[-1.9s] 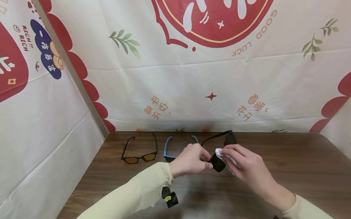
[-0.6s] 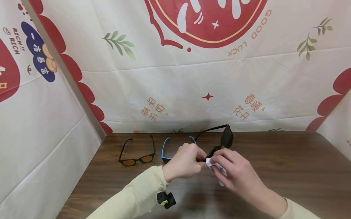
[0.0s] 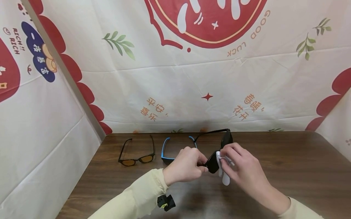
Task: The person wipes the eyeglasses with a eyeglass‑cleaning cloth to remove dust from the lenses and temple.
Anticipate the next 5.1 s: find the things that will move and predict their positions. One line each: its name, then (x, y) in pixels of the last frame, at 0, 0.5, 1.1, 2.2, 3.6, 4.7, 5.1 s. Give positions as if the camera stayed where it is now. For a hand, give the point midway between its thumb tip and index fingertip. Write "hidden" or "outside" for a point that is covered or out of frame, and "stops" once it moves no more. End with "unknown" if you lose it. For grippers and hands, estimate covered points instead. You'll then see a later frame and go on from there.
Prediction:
black sunglasses: (219, 150) (221, 146) (219, 149) (221, 152) (217, 160) (214, 164) (214, 169)
white cleaning cloth: (223, 169) (215, 170) (222, 168) (225, 168) (231, 167) (226, 175) (233, 168)
left hand: (214, 170) (211, 165) (215, 169) (216, 172) (209, 179) (203, 181) (203, 186)
right hand: (227, 159) (217, 166) (227, 157) (227, 160) (236, 156) (229, 165) (239, 156)

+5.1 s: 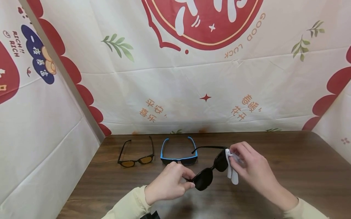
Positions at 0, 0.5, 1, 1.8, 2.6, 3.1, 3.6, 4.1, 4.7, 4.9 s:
black sunglasses: (212, 168) (212, 163) (212, 166) (211, 165) (211, 164) (211, 167) (209, 164) (212, 154) (223, 137) (224, 146)
white cleaning cloth: (231, 167) (222, 174) (228, 169) (226, 172) (222, 177) (229, 167) (219, 178) (227, 183) (227, 192) (227, 191)
left hand: (202, 185) (202, 181) (203, 185) (202, 184) (202, 182) (200, 186) (199, 182) (198, 169) (214, 154) (214, 155)
right hand: (236, 155) (225, 165) (233, 156) (231, 161) (223, 167) (233, 154) (223, 169) (231, 173) (229, 181) (229, 180)

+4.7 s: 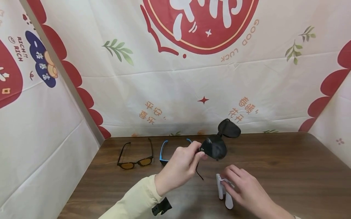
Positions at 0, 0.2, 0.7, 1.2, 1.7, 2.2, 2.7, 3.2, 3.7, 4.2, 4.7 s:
black sunglasses: (219, 137) (221, 146) (225, 160) (222, 164) (218, 161) (214, 158) (218, 162) (219, 164) (219, 162) (226, 164) (222, 167)
white cleaning cloth: (224, 191) (224, 190) (221, 193) (223, 193) (225, 189) (224, 188) (219, 185) (219, 184) (209, 173) (217, 187) (223, 191)
left hand: (211, 154) (211, 155) (210, 159) (206, 167) (203, 171) (204, 175) (211, 181) (213, 184) (211, 181) (215, 183) (213, 185)
right hand: (226, 180) (226, 180) (222, 181) (225, 179) (227, 174) (223, 172) (220, 170) (218, 166) (217, 174) (214, 170) (222, 172)

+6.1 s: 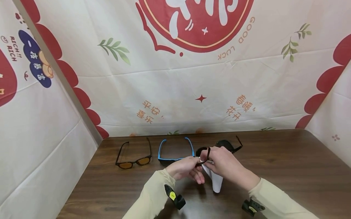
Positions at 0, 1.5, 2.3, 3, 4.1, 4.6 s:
black sunglasses: (214, 150) (214, 150) (211, 154) (212, 160) (212, 163) (213, 163)
white cleaning cloth: (215, 178) (213, 179) (217, 165) (226, 171) (224, 174) (232, 177)
left hand: (207, 167) (209, 168) (206, 172) (203, 176) (205, 179) (206, 180)
right hand: (210, 162) (212, 163) (221, 149) (228, 150) (225, 158) (234, 156)

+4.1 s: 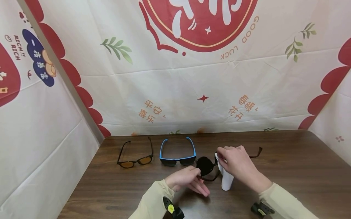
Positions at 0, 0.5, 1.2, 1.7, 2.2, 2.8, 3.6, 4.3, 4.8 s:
black sunglasses: (214, 163) (215, 163) (215, 165) (215, 164) (215, 164) (213, 162) (209, 156) (204, 154) (196, 147)
white cleaning cloth: (225, 175) (234, 178) (235, 180) (231, 177) (230, 174) (228, 176) (218, 161) (249, 140) (243, 160)
left hand: (207, 180) (208, 180) (209, 181) (209, 180) (209, 181) (207, 178) (203, 172) (196, 168) (190, 162)
right hand: (227, 159) (236, 157) (234, 160) (228, 162) (234, 155) (228, 160) (225, 150) (260, 129) (250, 148)

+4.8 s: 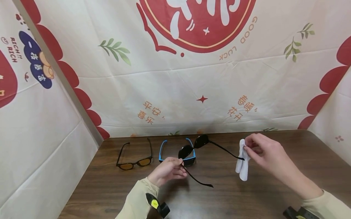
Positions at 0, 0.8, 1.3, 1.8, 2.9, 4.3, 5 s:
black sunglasses: (195, 148) (205, 157) (207, 158) (201, 153) (189, 146) (200, 156) (190, 148)
white cleaning cloth: (242, 161) (233, 165) (231, 162) (234, 167) (232, 176) (219, 162) (229, 171)
left hand: (189, 163) (196, 172) (199, 173) (194, 166) (185, 161) (191, 172) (185, 164)
right hand: (250, 149) (238, 151) (236, 150) (239, 155) (236, 161) (224, 152) (233, 159)

